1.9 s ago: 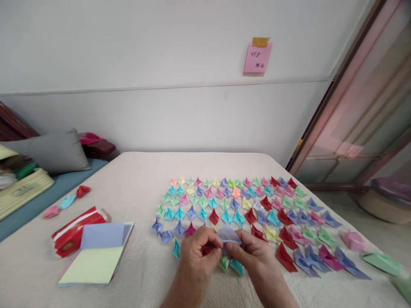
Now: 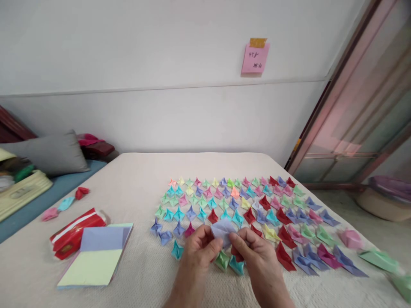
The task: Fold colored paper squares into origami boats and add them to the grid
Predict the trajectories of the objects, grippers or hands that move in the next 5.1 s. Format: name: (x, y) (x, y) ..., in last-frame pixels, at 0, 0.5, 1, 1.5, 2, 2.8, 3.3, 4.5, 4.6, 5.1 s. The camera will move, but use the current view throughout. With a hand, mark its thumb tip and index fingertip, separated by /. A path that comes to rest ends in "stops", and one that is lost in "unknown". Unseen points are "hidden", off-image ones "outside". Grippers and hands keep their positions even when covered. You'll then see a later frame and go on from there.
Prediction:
lavender origami paper boat: (224, 231) (221, 232) (229, 241) (221, 257) (216, 260) (222, 251) (224, 254) (222, 249) (222, 249) (226, 248)
left hand: (224, 237)/(223, 240) (214, 231)/(211, 221) (214, 229)/(220, 234) (222, 242)/(220, 245) (217, 235)/(212, 247) (220, 246)/(220, 243) (215, 247)/(220, 252) (223, 247)/(222, 257) (223, 248)/(221, 257) (228, 250)/(222, 261)
right hand: (228, 231)/(235, 250) (239, 232)/(233, 222) (230, 242)/(231, 249) (220, 251)/(221, 252) (216, 248)/(221, 256) (225, 247)/(224, 247) (231, 254)/(227, 263) (231, 246)/(232, 261) (230, 246)/(231, 260) (227, 247)/(228, 258)

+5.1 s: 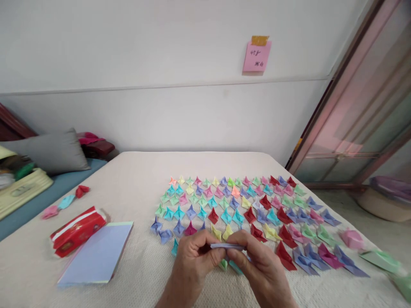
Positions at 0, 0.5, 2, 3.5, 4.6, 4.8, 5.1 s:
lavender origami paper boat: (227, 247) (226, 251) (219, 247) (225, 256) (225, 261) (223, 258) (226, 256)
left hand: (228, 249)/(222, 260) (221, 242)/(220, 259) (229, 249)/(223, 267) (219, 247)/(221, 252) (222, 253)/(224, 255) (219, 246)/(224, 252) (220, 249)/(220, 255)
right hand: (228, 246)/(228, 257) (230, 243)/(233, 259) (232, 248)/(227, 246) (225, 258)/(233, 265) (227, 254)/(232, 247) (229, 252)/(232, 243) (229, 247)/(230, 239)

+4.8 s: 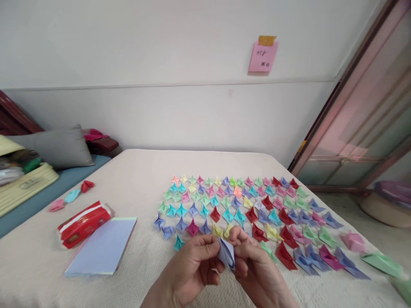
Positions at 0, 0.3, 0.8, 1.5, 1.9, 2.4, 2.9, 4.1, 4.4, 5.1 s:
left hand: (223, 242)/(227, 249) (225, 245)/(224, 251) (226, 251)/(221, 259) (229, 254)/(223, 257) (226, 251)/(223, 254) (225, 252)/(221, 249) (224, 252)/(220, 249) (224, 251)/(223, 249) (222, 248)/(219, 243) (223, 244)/(219, 235)
right hand: (233, 248)/(236, 240) (233, 243)/(234, 236) (229, 258)/(233, 263) (230, 255)/(236, 259) (227, 251)/(233, 256) (226, 253)/(232, 251) (225, 252)/(230, 251) (228, 255)/(235, 261) (229, 256)/(229, 250) (226, 243)/(231, 261)

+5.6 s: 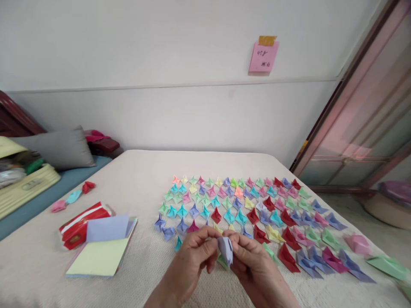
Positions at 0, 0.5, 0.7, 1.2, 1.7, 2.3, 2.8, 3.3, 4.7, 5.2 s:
lavender origami paper boat: (226, 250) (229, 253) (224, 249) (226, 259) (224, 263) (226, 260) (227, 261) (227, 258) (224, 260) (227, 258)
left hand: (218, 236)/(223, 244) (223, 250)/(223, 253) (221, 244)/(221, 250) (225, 252)/(223, 258) (228, 254)/(218, 258) (225, 258)/(219, 254) (227, 259)/(219, 255) (226, 259)/(221, 253) (219, 255)/(216, 253) (226, 254)/(222, 252)
right hand: (229, 239)/(231, 250) (232, 240)/(231, 250) (232, 241)/(230, 248) (227, 250)/(230, 255) (225, 257)/(231, 264) (226, 253)/(233, 261) (224, 251)/(231, 260) (225, 258)/(230, 253) (223, 255)/(225, 255) (225, 250)/(230, 250)

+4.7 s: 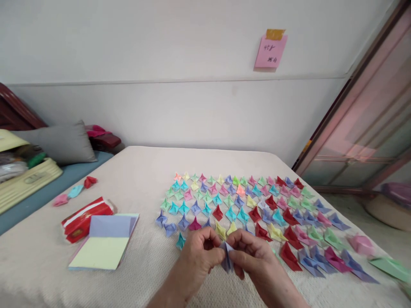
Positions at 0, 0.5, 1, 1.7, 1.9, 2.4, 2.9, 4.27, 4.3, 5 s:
lavender origami paper boat: (227, 257) (231, 255) (230, 257) (227, 254) (227, 256) (221, 245) (223, 241) (218, 235) (218, 235) (211, 232)
left hand: (223, 252)/(219, 250) (230, 251)/(226, 249) (226, 250)/(229, 249) (227, 252)/(223, 243) (227, 255)/(221, 244) (216, 239)/(211, 227) (217, 230)/(215, 227) (210, 224)/(213, 227) (210, 224)/(213, 227) (204, 223)/(206, 221)
right hand: (227, 252)/(229, 252) (229, 247)/(234, 247) (233, 252)/(236, 258) (228, 245)/(231, 260) (230, 246)/(236, 265) (232, 236)/(224, 243) (227, 247)/(224, 241) (234, 242)/(227, 247) (233, 242)/(226, 246) (233, 250)/(217, 247)

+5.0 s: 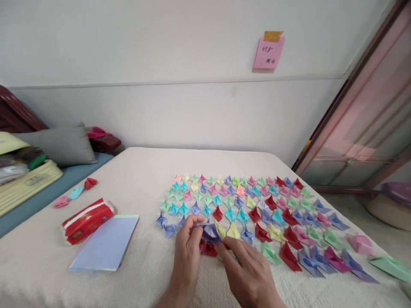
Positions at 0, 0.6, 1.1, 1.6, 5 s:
lavender origami paper boat: (210, 233) (204, 240) (207, 237) (208, 235) (358, 251)
left hand: (204, 224)/(205, 222) (204, 232)/(203, 225) (204, 221)/(203, 229) (190, 210)/(192, 215) unknown
right hand: (232, 251)/(216, 248) (216, 260)/(207, 259) (222, 248)/(214, 254) (220, 250)/(212, 255) (367, 229)/(371, 226)

